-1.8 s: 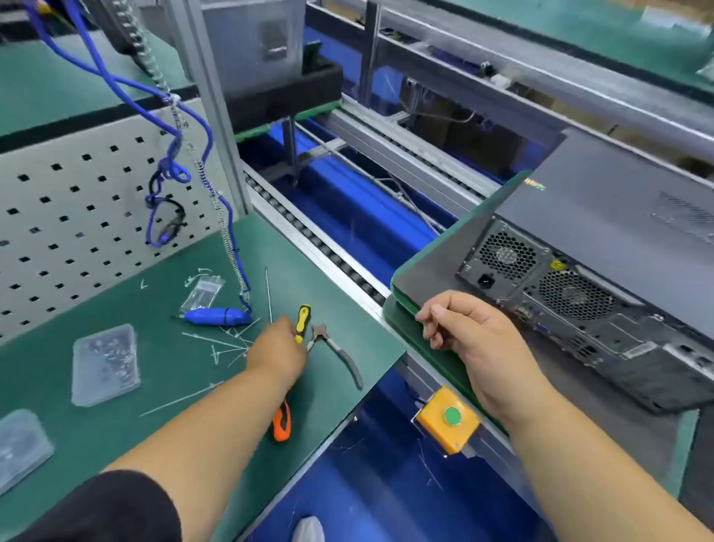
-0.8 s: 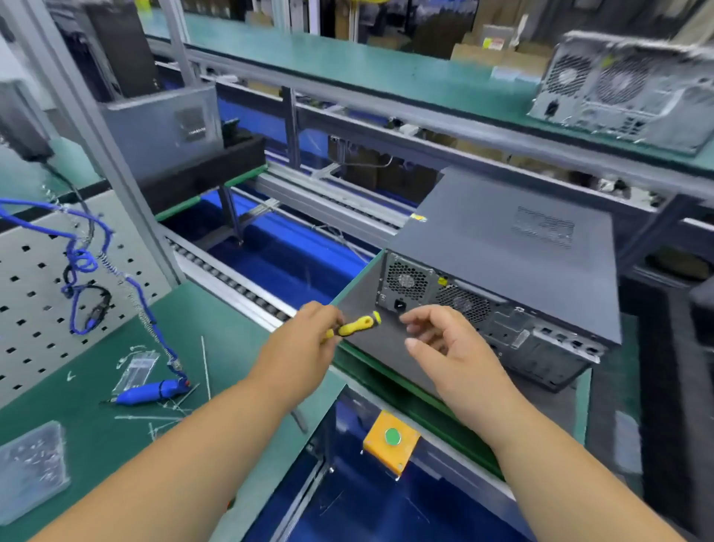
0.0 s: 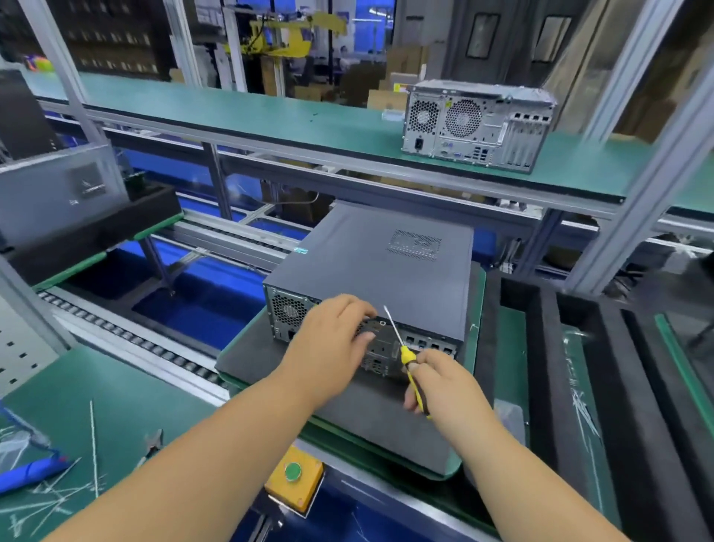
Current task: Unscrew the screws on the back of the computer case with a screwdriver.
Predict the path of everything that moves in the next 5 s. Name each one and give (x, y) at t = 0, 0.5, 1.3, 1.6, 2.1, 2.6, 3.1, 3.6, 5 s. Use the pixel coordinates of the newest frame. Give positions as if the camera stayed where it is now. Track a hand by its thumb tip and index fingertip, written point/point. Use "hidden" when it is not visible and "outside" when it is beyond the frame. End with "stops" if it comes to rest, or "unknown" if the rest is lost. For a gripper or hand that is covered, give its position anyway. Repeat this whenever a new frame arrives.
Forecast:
yellow and black screwdriver: (409, 363) (396, 366) (447, 395) (449, 394) (449, 395) (439, 388) (438, 376) (435, 390) (437, 390)
left hand: (369, 334)/(373, 315) (356, 326)/(361, 305) (434, 338)/(449, 326) (433, 335)/(447, 326) (437, 333)/(448, 325) (441, 331)/(447, 327) (440, 330)/(446, 326) (433, 333)/(448, 325) (428, 333)/(447, 325)
right hand: (412, 368)/(405, 376) (397, 376)/(381, 378) (450, 405)/(432, 400) (453, 405)/(433, 399) (451, 400)/(430, 399) (442, 376)/(420, 378) (440, 374)/(424, 387) (434, 383)/(408, 385) (426, 375)/(422, 391)

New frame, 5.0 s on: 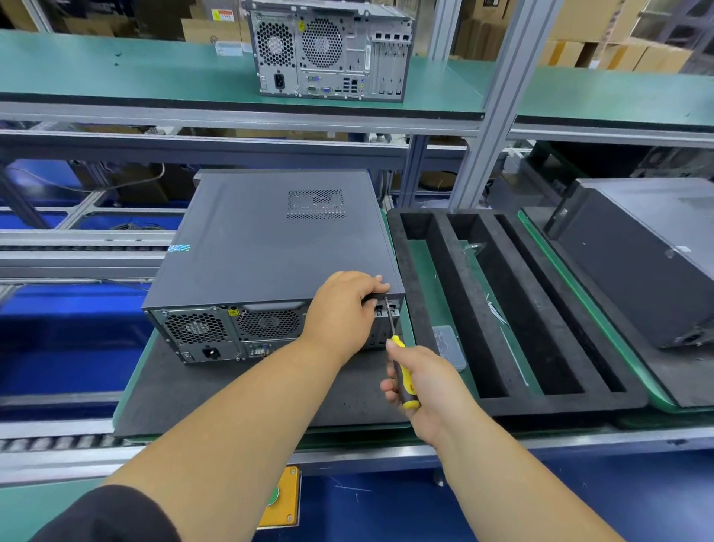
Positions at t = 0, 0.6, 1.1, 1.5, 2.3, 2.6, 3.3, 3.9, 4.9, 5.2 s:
left hand: (370, 297)/(386, 282) (376, 302)/(389, 309) (378, 292)/(399, 308) (380, 292)/(398, 307) (380, 293)/(398, 306) (381, 291)/(398, 306) (380, 292)/(398, 307) (389, 291)/(400, 306) (390, 295)/(398, 305) (392, 302)/(399, 307)
right hand: (384, 341)/(384, 358) (391, 345)/(381, 354) (390, 344)/(377, 355) (398, 344)/(372, 354) (387, 341)/(377, 360) (385, 343)/(383, 358) (389, 343)/(371, 357) (388, 346)/(375, 354) (386, 340)/(385, 349) (403, 355)/(396, 362)

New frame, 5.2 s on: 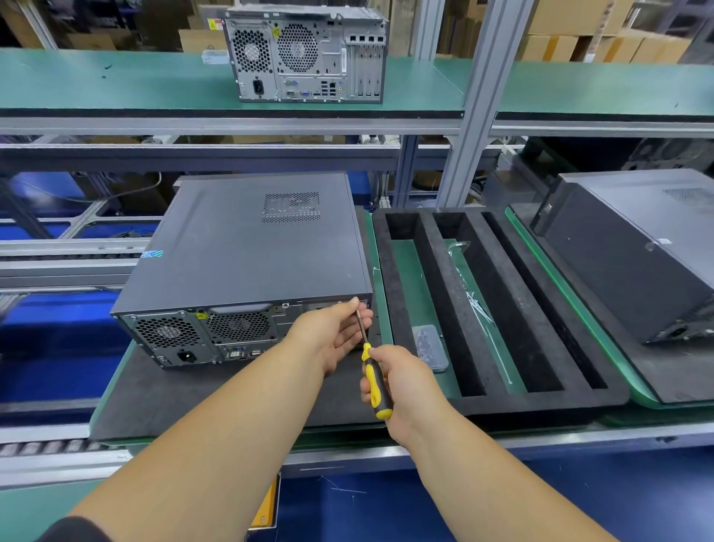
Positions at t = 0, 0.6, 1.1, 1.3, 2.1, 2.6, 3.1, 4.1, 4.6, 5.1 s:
yellow and black screwdriver: (369, 362) (478, 366) (455, 361) (404, 348) (199, 372) (197, 367) (183, 374) (174, 375) (176, 375) (166, 378)
left hand: (358, 301)/(366, 307) (446, 356)/(441, 367) (416, 343)/(429, 345) (370, 324)/(387, 328) (184, 320)/(196, 318) (186, 318)/(197, 317) (190, 317)/(197, 322) (192, 315)/(194, 327) (193, 316)/(197, 324) (191, 318)/(195, 320)
right hand: (367, 355)/(360, 362) (479, 356)/(473, 354) (452, 350)/(444, 359) (396, 338)/(387, 340) (195, 358)/(189, 366) (197, 353)/(187, 358) (167, 355)/(158, 354) (169, 369)/(148, 376) (162, 372)/(158, 371) (156, 384)/(136, 390)

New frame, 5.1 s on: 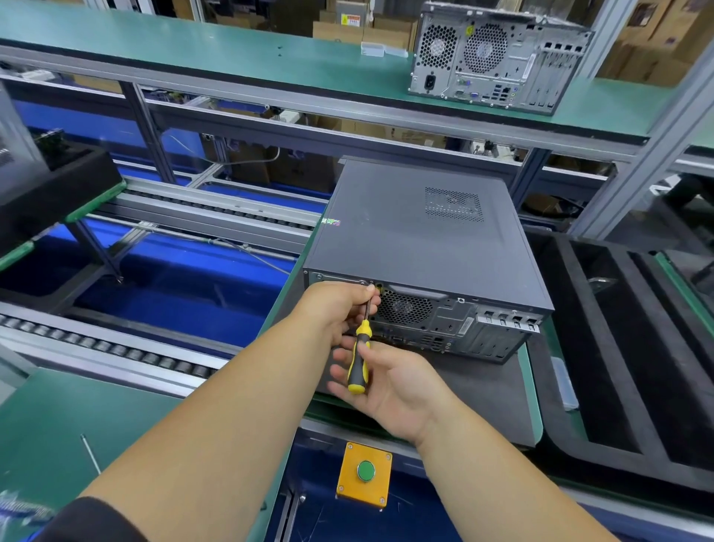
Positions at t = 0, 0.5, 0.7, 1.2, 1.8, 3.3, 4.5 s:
right hand: (353, 344)/(333, 344) (337, 349)/(338, 350) (335, 340)/(344, 346) (348, 337)/(344, 338) (352, 340)/(346, 340) (336, 338)/(349, 338) (335, 327)/(338, 336)

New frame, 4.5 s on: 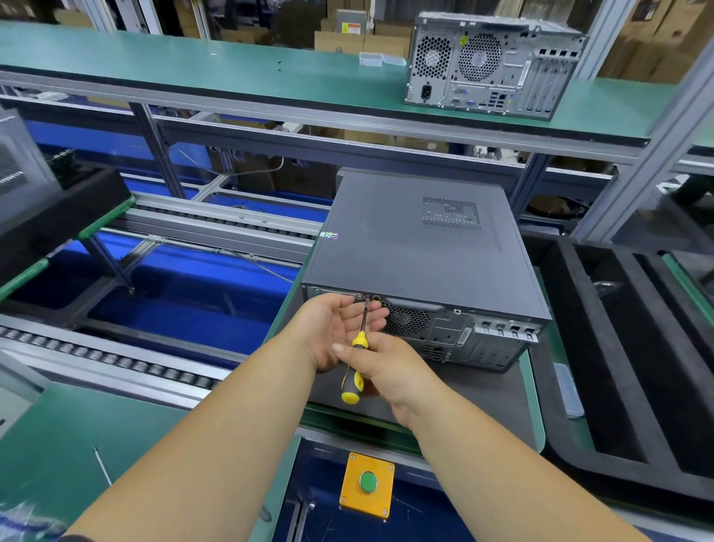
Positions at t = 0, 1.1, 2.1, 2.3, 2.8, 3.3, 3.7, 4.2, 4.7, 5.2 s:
left hand: (355, 303)/(382, 311) (371, 300)/(377, 305) (367, 292)/(377, 306) stops
right hand: (331, 343)/(334, 350) (357, 349)/(335, 354) (356, 359)/(346, 359) (345, 356)/(352, 359) (347, 352)/(346, 358) (345, 349)/(354, 357) (343, 354)/(347, 358) (343, 354)/(346, 359) (337, 351)/(345, 364) (345, 352)/(348, 356)

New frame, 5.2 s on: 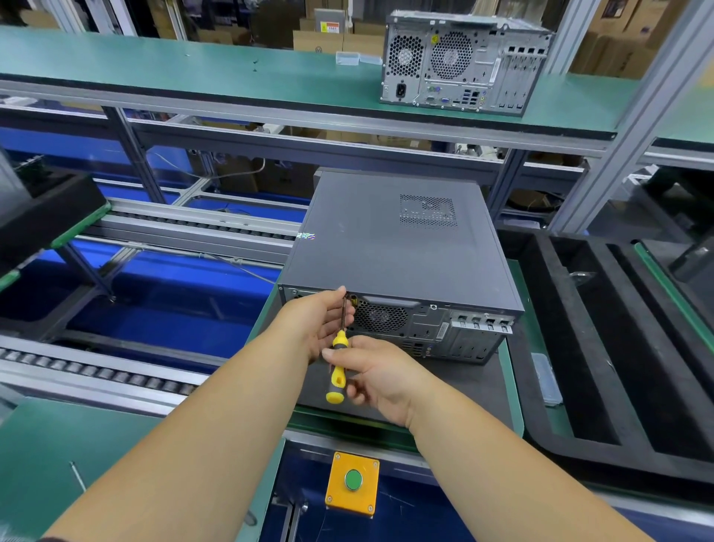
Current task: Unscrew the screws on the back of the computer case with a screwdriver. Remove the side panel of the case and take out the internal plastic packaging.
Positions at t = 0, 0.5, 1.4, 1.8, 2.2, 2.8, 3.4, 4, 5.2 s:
yellow and black screwdriver: (339, 348) (337, 348) (343, 354) (437, 350) (578, 378) (604, 353) (332, 347) (154, 475) hidden
left hand: (346, 290)/(353, 304) (345, 296)/(354, 303) (343, 299)/(355, 304) (396, 325)/(401, 338) (533, 357)/(538, 379) (539, 366)/(546, 372) (342, 374)/(343, 358) (154, 496)/(146, 499) (379, 307)/(379, 252)
right hand: (321, 352)/(325, 356) (323, 355)/(327, 362) (323, 361)/(330, 363) (409, 356)/(412, 349) (531, 368)/(542, 372) (594, 348)/(586, 356) (376, 341)/(374, 324) (319, 362)/(313, 355) (409, 315)/(421, 258)

